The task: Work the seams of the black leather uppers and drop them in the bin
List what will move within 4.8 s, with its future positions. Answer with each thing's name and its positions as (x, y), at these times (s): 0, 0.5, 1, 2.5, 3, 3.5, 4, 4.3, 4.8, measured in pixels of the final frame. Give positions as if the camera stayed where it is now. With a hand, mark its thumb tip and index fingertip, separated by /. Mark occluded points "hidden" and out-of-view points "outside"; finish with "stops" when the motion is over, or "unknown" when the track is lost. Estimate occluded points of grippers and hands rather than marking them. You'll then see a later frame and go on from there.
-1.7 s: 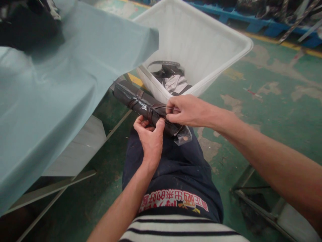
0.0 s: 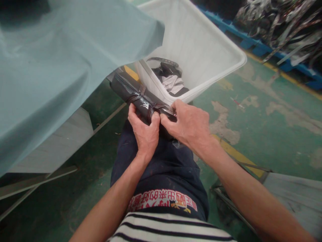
tied bundle of black leather uppers: (145, 104) (145, 103) (146, 105) (149, 107) (150, 108) (148, 106) stops
small maroon thread snips: (172, 113) (173, 110) (181, 118) (190, 131) (190, 134) (193, 125) (188, 123) (193, 124) (182, 117)
left hand: (155, 114)/(137, 102) (155, 114)/(138, 105) (163, 117)/(140, 106) (169, 122)/(143, 107) (153, 112)/(136, 103) (157, 115)/(136, 101) stops
right hand: (164, 114)/(172, 113) (165, 114)/(171, 112) (173, 121)/(177, 117) (177, 125)/(186, 131) (177, 126)/(185, 133) (174, 124)/(186, 121) (172, 124)/(179, 121) (176, 127)/(181, 121) (166, 117)/(174, 116)

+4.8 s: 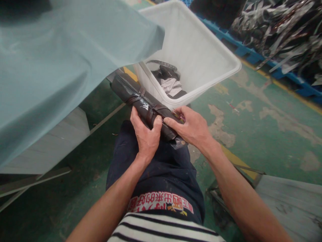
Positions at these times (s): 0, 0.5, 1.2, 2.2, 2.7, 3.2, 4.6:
small maroon thread snips: (180, 118) (176, 114) (172, 110) (170, 108) (170, 109) (183, 121) (176, 115)
left hand: (157, 118)/(136, 103) (156, 119)/(138, 106) (155, 119)/(140, 109) (154, 119)/(140, 108) (154, 120)/(141, 109) (154, 120)/(140, 110) (153, 121)/(142, 111)
right hand: (164, 119)/(172, 117) (160, 114)/(172, 114) (158, 112)/(167, 110) (158, 110)/(165, 109) (157, 112)/(164, 109) (167, 123)/(174, 118) (160, 120)/(170, 116)

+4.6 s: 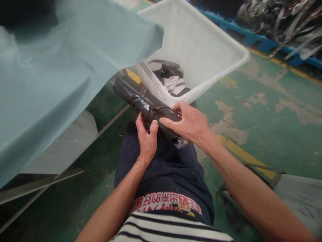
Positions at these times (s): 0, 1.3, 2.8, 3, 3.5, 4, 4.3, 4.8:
tied bundle of black leather uppers: (147, 108) (147, 109) (149, 112) (150, 110) (150, 111) (154, 114) (158, 117) (157, 116)
small maroon thread snips: (178, 113) hidden (180, 111) (177, 110) (166, 108) (174, 112) (180, 116) (179, 116)
left hand: (154, 120)/(144, 111) (154, 122)/(146, 114) (153, 121)/(142, 115) (153, 122)/(143, 116) (154, 122)/(146, 117) (159, 127)/(157, 127) (164, 133)/(161, 135) (153, 126)/(149, 126)
right hand: (162, 119)/(172, 115) (170, 108)/(173, 117) (168, 112)/(173, 112) (165, 110)/(168, 108) (158, 112)/(155, 107) (164, 117)/(162, 112) (168, 120)/(167, 116) (168, 118)/(170, 117)

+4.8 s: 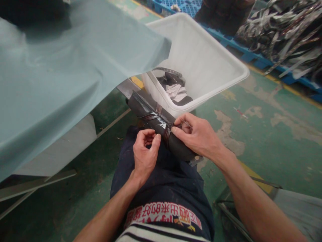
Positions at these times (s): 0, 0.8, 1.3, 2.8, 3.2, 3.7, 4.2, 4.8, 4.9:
small maroon thread snips: (186, 127) (186, 127) (188, 126) (192, 127) (191, 127) (188, 127) (201, 119) (180, 133) (180, 132)
left hand: (159, 135)/(154, 134) (161, 131)/(158, 130) (164, 134)/(160, 132) (156, 132)/(153, 132) (172, 133)/(148, 116) (166, 130)/(156, 114) stops
right hand: (175, 129)/(176, 127) (174, 129)/(176, 127) (174, 129)/(177, 128) (178, 124)/(180, 127) (178, 124)/(180, 127) (178, 123)/(180, 126) (195, 123)/(190, 130) (179, 134)/(179, 135) (179, 134)/(179, 135)

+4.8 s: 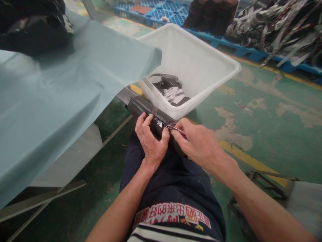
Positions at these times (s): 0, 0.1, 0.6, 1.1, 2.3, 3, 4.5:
small maroon thread snips: (176, 130) (176, 129) (176, 129) (174, 128) (175, 125) (171, 124) (189, 110)
right hand: (175, 131)/(176, 132) (176, 131)/(176, 132) (175, 130)/(175, 131) (174, 129)/(176, 130) (172, 127)/(173, 127) (172, 126)/(173, 126) (183, 113)/(184, 120)

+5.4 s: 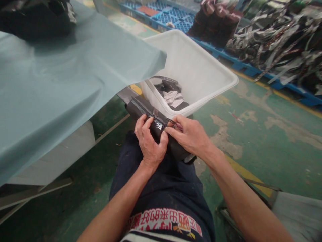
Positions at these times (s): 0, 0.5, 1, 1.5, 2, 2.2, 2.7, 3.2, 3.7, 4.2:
right hand: (168, 128)/(169, 128) (168, 127)/(169, 130) (168, 126)/(174, 131) (168, 126)/(171, 130) (167, 125)/(172, 129) (166, 124)/(173, 129) (167, 123)/(171, 127) (167, 123)/(171, 128) (168, 123)/(172, 128) (169, 121)/(176, 127)

